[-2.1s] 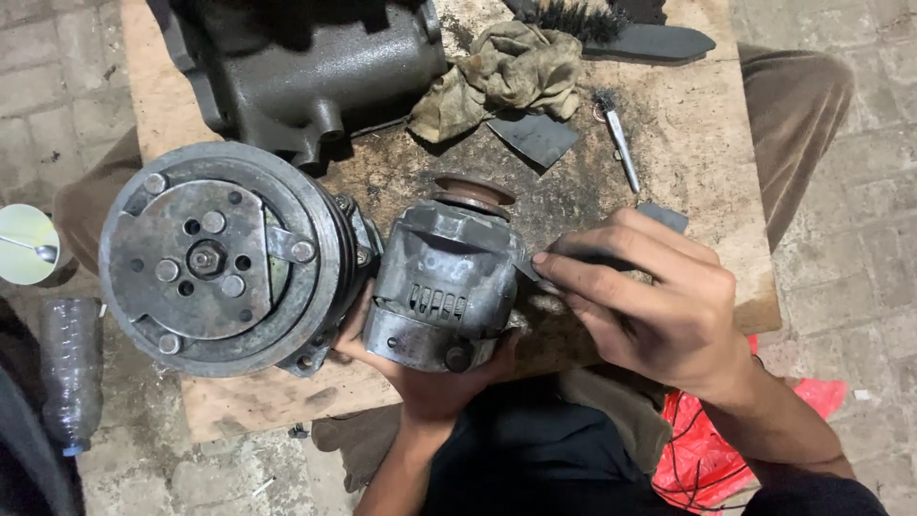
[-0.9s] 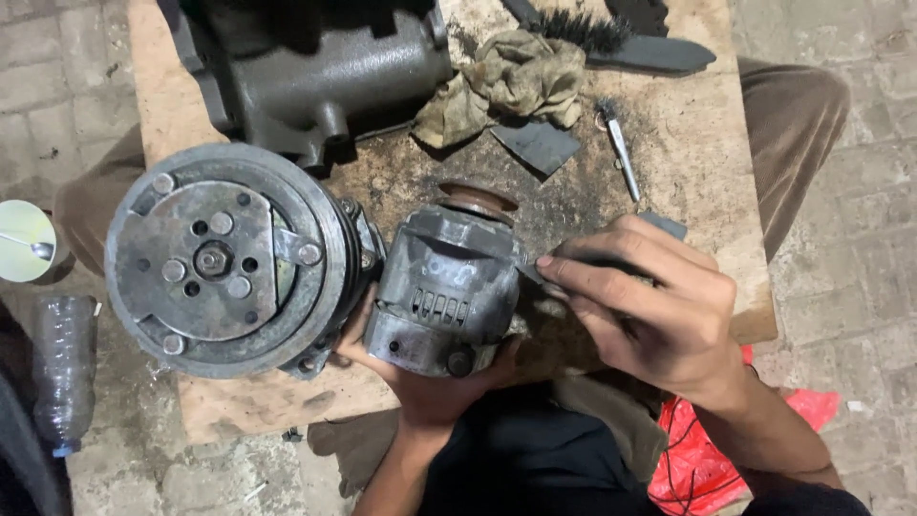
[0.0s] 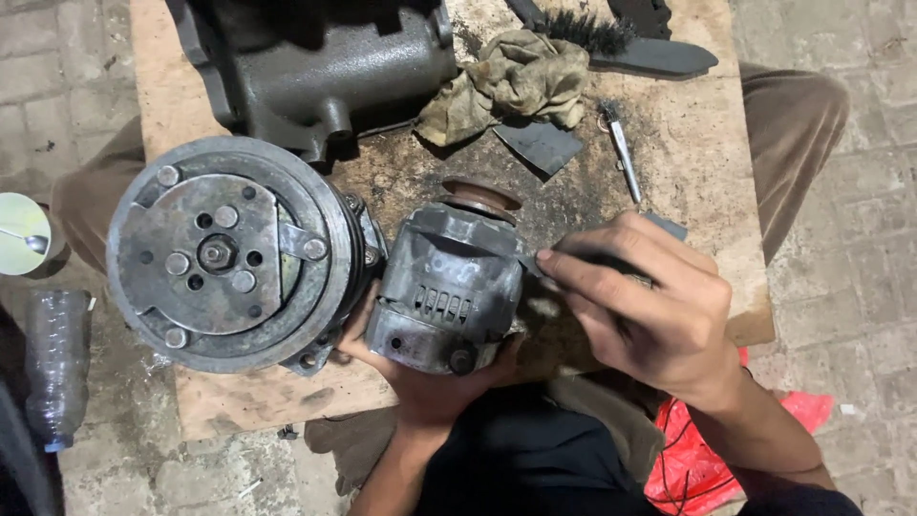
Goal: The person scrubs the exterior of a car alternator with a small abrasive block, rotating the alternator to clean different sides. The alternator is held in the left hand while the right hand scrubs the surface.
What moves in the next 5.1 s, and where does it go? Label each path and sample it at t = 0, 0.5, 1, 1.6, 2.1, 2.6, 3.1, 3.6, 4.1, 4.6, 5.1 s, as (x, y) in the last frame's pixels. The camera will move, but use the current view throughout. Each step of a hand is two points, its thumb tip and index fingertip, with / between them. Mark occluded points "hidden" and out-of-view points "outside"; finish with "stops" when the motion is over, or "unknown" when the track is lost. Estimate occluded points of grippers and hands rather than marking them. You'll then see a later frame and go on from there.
folded dark gray sandpaper piece: (552, 267) (550, 267) (550, 261) (542, 254) (562, 261) (562, 263) (560, 265) (556, 264) (553, 259) (547, 257) (530, 258)
left hand: (496, 351)/(396, 276) (472, 344)/(392, 275) (500, 351)/(383, 278) (507, 349)/(376, 283) (394, 324)/(419, 266) (372, 334)/(419, 266) (420, 337)/(406, 270) (346, 337)/(440, 266) (463, 343)/(389, 275) (482, 348)/(387, 277) (372, 334)/(406, 269)
right hand: (563, 287)/(544, 260) (564, 287)/(538, 265) (565, 268)/(559, 250) (539, 256)/(543, 237) (533, 263)/(551, 241) (533, 262)/(557, 255) (531, 261)/(562, 270) (528, 259)/(555, 267) (525, 255)/(553, 259) (522, 254)/(545, 253) (513, 261)/(537, 256)

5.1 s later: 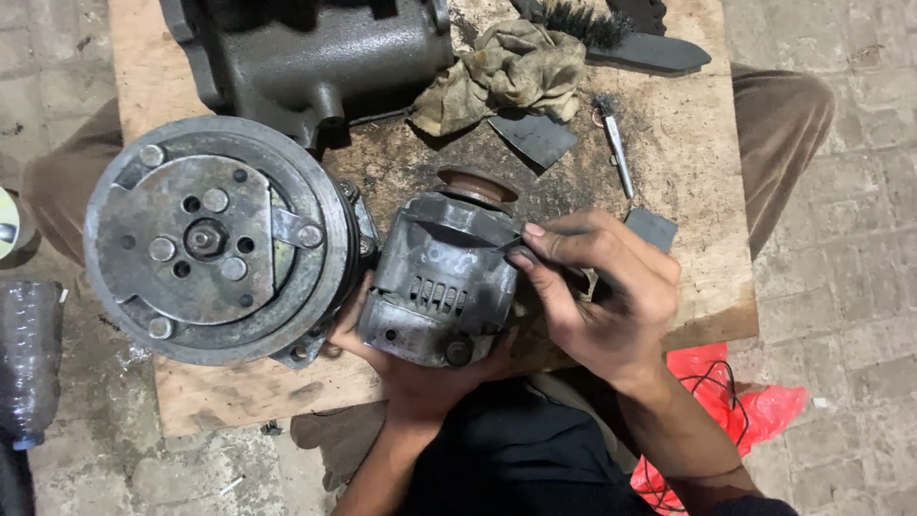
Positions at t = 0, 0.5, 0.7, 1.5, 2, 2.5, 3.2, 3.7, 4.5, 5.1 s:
folded dark gray sandpaper piece: (533, 249) (523, 234) (525, 241) (513, 244) (520, 250) (524, 250) (506, 248) (501, 228) (514, 219) (520, 211)
left hand: (366, 326)/(401, 261) (453, 334)/(378, 269) (415, 322)/(390, 263) (449, 323)/(408, 261) (503, 340)/(385, 272) (492, 338)/(389, 264) (467, 333)/(399, 265) (416, 305)/(429, 258) (482, 334)/(394, 263) (452, 328)/(393, 267)
right hand: (516, 253)/(540, 248) (541, 240)/(543, 217) (551, 246)/(536, 223) (558, 284)/(515, 228) (559, 286)/(524, 230) (553, 260)/(524, 228) (544, 270)/(506, 229) (528, 236)/(495, 213) (558, 266)/(510, 204) (568, 259)/(505, 196)

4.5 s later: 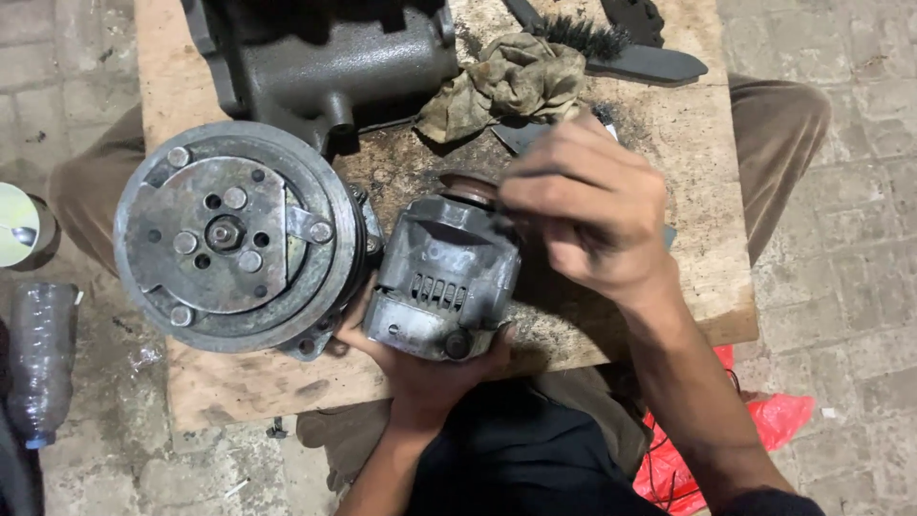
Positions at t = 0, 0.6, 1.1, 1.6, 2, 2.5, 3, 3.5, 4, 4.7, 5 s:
folded dark gray sandpaper piece: (509, 218) (513, 209) (519, 221) (529, 227) (516, 222) (519, 223) (530, 243) (541, 259) (538, 267) (538, 307) (539, 323)
left hand: (481, 331)/(397, 264) (452, 326)/(396, 267) (467, 329)/(415, 263) (493, 336)/(394, 262) (491, 334)/(382, 271) (451, 321)/(406, 259) (486, 336)/(403, 265) (365, 317)/(436, 254) (384, 322)/(415, 256) (459, 332)/(404, 263) (471, 334)/(392, 273)
right hand: (549, 261)/(506, 205) (556, 252)/(500, 196) (548, 240)/(511, 208) (559, 262)/(520, 215) (554, 267)/(505, 207) (562, 265)/(511, 209) (555, 267)/(524, 226) (549, 259)/(539, 257) (535, 259)/(540, 259) (536, 319)/(536, 289) (518, 322)/(511, 317)

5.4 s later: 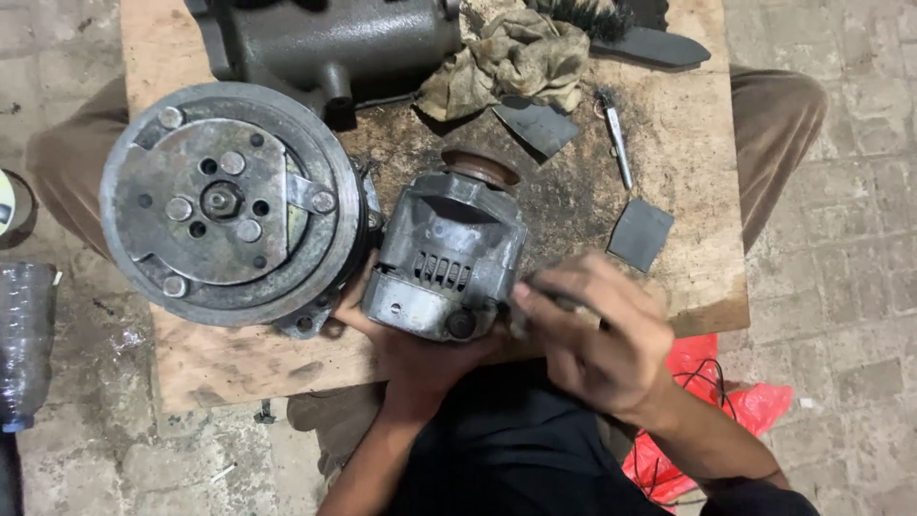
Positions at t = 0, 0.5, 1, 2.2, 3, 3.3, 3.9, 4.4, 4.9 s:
folded dark gray sandpaper piece: (545, 298) (541, 300) (543, 295) (546, 283) (542, 307) (558, 282) (549, 303) (563, 289) (564, 277)
left hand: (484, 323)/(379, 254) (495, 322)/(371, 254) (477, 316)/(382, 254) (353, 301)/(436, 244) (420, 299)/(442, 249) (387, 295)/(450, 250) (420, 310)/(426, 254) (384, 299)/(435, 243) (500, 318)/(351, 268)
right hand: (543, 300)/(522, 291) (543, 297)/(522, 288) (544, 320)/(515, 288) (548, 286)/(524, 284) (528, 299)/(523, 291) (534, 292)/(529, 284) (530, 299)/(525, 293) (532, 298)/(525, 290) (549, 307)/(525, 286)

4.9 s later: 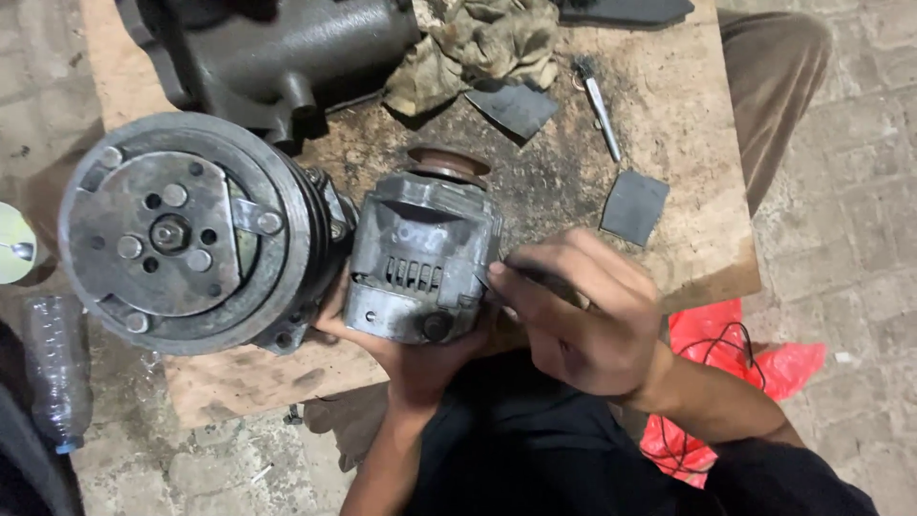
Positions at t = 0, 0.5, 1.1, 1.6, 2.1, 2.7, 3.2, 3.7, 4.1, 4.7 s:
folded dark gray sandpaper piece: (523, 275) (522, 270) (521, 281) (525, 276) (500, 270) (478, 300) (490, 315) (487, 322) (483, 318) (483, 300)
left hand: (484, 314)/(331, 280) (446, 320)/(367, 268) (371, 314)/(420, 251) (390, 302)/(416, 243) (340, 312)/(426, 246) (485, 322)/(350, 282) (489, 317)/(359, 286) stops
right hand: (509, 308)/(485, 288) (508, 289)/(486, 280) (497, 294)/(485, 285) (495, 301)/(487, 285) (500, 286)/(473, 282) (471, 318)/(453, 308) (464, 316)/(481, 312) (467, 318)/(480, 315) (464, 319)/(476, 318) (455, 297)/(474, 309)

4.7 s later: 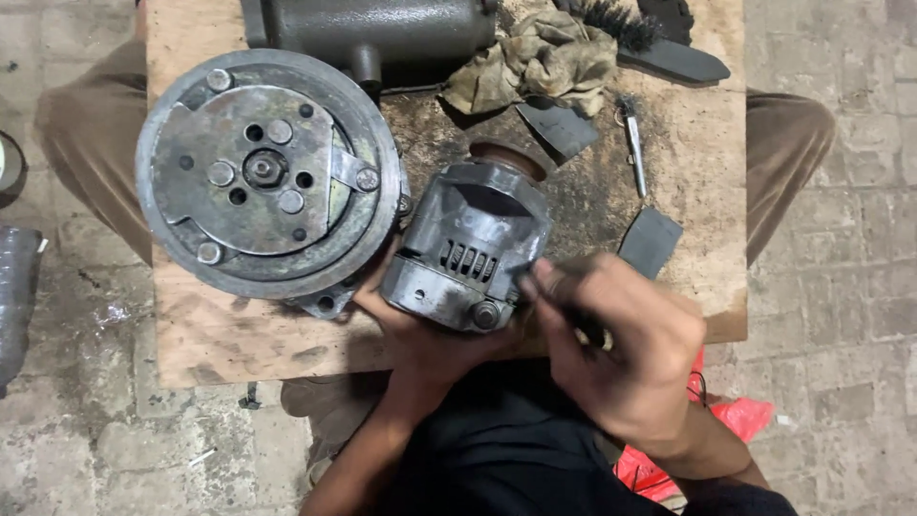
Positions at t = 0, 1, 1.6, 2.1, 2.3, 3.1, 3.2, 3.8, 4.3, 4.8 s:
folded dark gray sandpaper piece: (553, 294) (548, 306) (560, 241) (553, 264) (552, 262) (549, 247) (545, 270) (549, 244) (545, 263) (547, 265)
left hand: (518, 319)/(387, 266) (513, 320)/(405, 255) (521, 310)/(392, 270) (519, 322)/(390, 266) (518, 321)/(384, 266) (518, 317)/(408, 244) (516, 320)/(398, 247) (520, 321)/(401, 256) (509, 312)/(424, 246) (502, 314)/(453, 247)
right hand: (526, 286)/(541, 301) (522, 285)/(536, 297) (562, 244)/(564, 226) (532, 282)/(536, 256) (530, 279)/(531, 258) (526, 264)/(536, 253) (518, 274)/(530, 258) (527, 266)/(531, 243) (517, 274)/(527, 254) (525, 272)/(533, 251)

